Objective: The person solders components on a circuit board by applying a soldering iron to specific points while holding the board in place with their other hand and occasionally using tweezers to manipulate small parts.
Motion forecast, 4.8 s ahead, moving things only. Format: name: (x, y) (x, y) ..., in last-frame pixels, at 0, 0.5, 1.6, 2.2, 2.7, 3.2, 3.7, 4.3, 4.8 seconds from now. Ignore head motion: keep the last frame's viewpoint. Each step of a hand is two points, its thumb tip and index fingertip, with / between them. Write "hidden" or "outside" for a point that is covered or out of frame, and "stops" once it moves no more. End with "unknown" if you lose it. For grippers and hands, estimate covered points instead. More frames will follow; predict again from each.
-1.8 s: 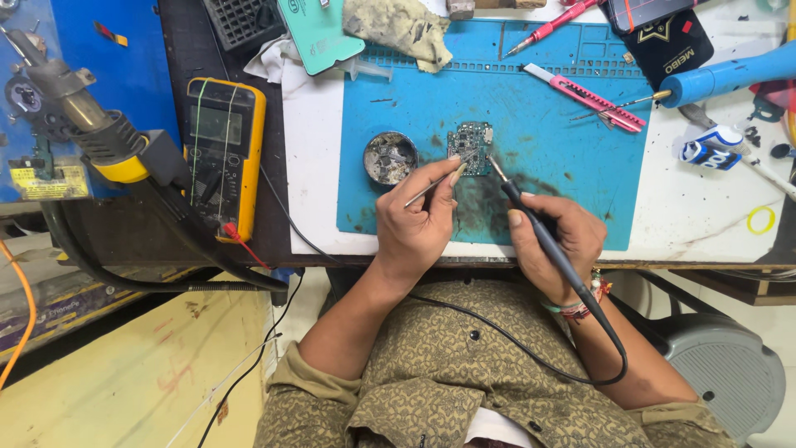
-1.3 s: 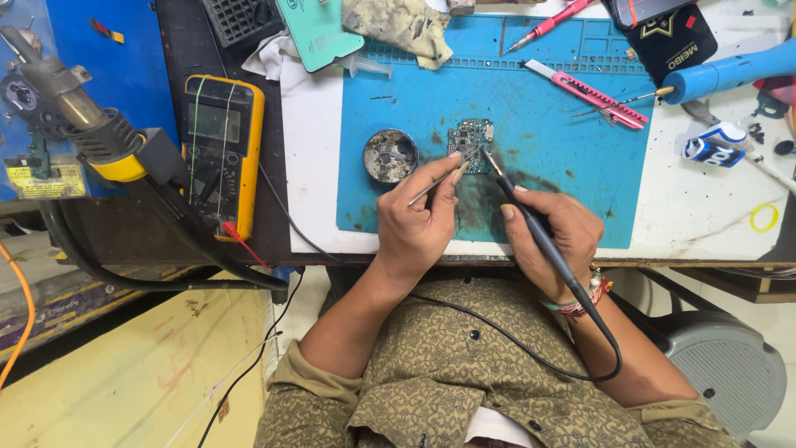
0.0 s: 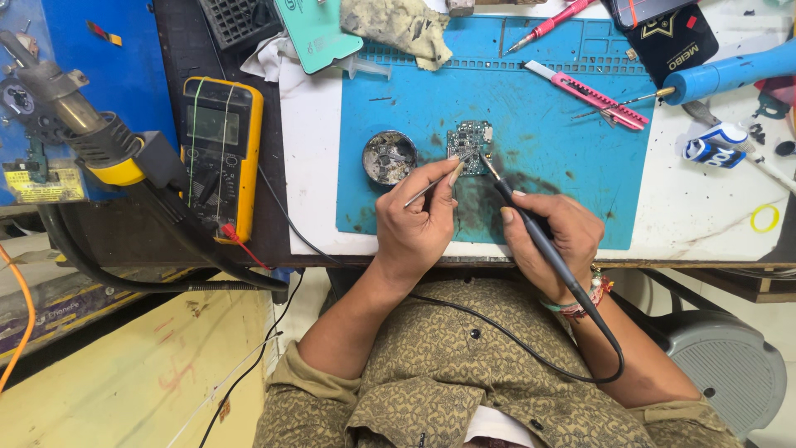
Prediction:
dark-handled soldering iron: (537, 233) (537, 233) (533, 230) (533, 227) (539, 227) (532, 194) (502, 171) (545, 242) (534, 242)
metal tweezers: (434, 183) (434, 183) (433, 184) (434, 183) (432, 182) (427, 177) (416, 186) (432, 193) (438, 194)
left hand: (452, 176)/(454, 160) (452, 176)/(454, 160) (452, 176)/(454, 160) (452, 176)/(454, 162) (451, 176)/(453, 159) (440, 174)/(441, 158) (433, 182)/(434, 165) (447, 185)/(451, 165) (451, 186)/(453, 168)
right hand: (508, 211)/(519, 197) (508, 211)/(520, 197) (504, 207)/(517, 192) (502, 205)/(516, 189) (506, 207)/(523, 184) (495, 196)/(516, 141) (469, 188)/(497, 127) (517, 218)/(527, 203) (506, 218)/(515, 204)

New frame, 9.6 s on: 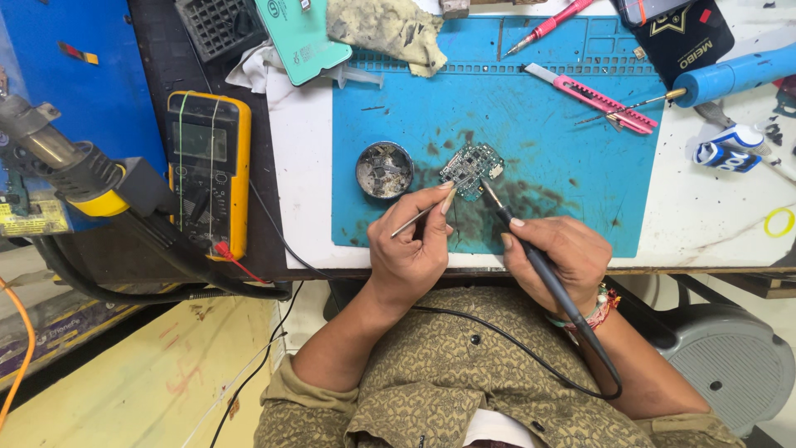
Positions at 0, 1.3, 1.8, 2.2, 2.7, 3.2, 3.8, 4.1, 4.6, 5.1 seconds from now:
dark-handled soldering iron: (536, 259) (562, 251) (551, 258) stops
right hand: (508, 235)/(516, 222) (525, 226)/(533, 212) (510, 226)/(520, 217) stops

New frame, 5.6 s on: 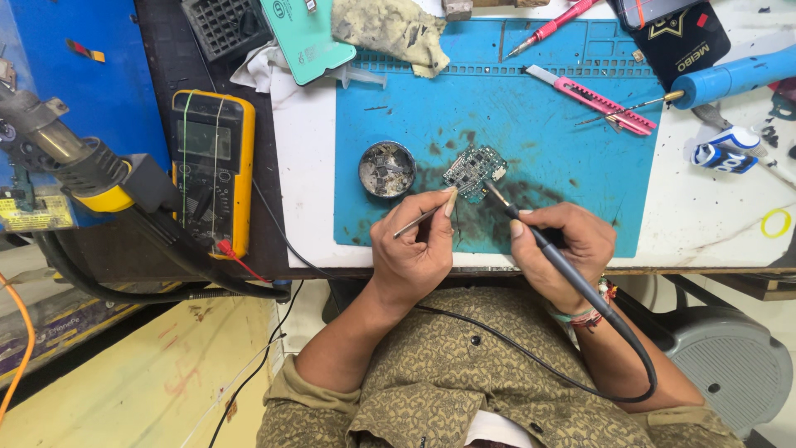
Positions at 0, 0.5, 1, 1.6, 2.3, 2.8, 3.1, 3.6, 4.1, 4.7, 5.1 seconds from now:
dark-handled soldering iron: (553, 255) (556, 239) (515, 218) (525, 227) (538, 230) (527, 225) (497, 208) (582, 264) (547, 276) (539, 272) (539, 272)
metal tweezers: (427, 213) (425, 214) (417, 214) (422, 217) (426, 218) (412, 221) (409, 223) (437, 221) stops
left hand: (448, 204)/(450, 191) (440, 208)/(438, 191) (432, 211)/(427, 198) (440, 210)/(435, 196) (446, 211)/(443, 197) (428, 215)/(423, 204) (422, 219)/(415, 209) (452, 214)/(452, 203) (456, 215)/(459, 205) (454, 214)/(457, 203) (453, 210)/(454, 200)
right hand: (519, 222)/(528, 216) (523, 212)/(532, 176) (486, 214)/(494, 156) (477, 215)/(509, 170) (498, 209)/(523, 174) (508, 214)/(514, 165) (479, 216)/(484, 152) (543, 214)/(555, 187) (513, 242)/(528, 234) (505, 240)/(520, 233) (506, 240)/(519, 233)

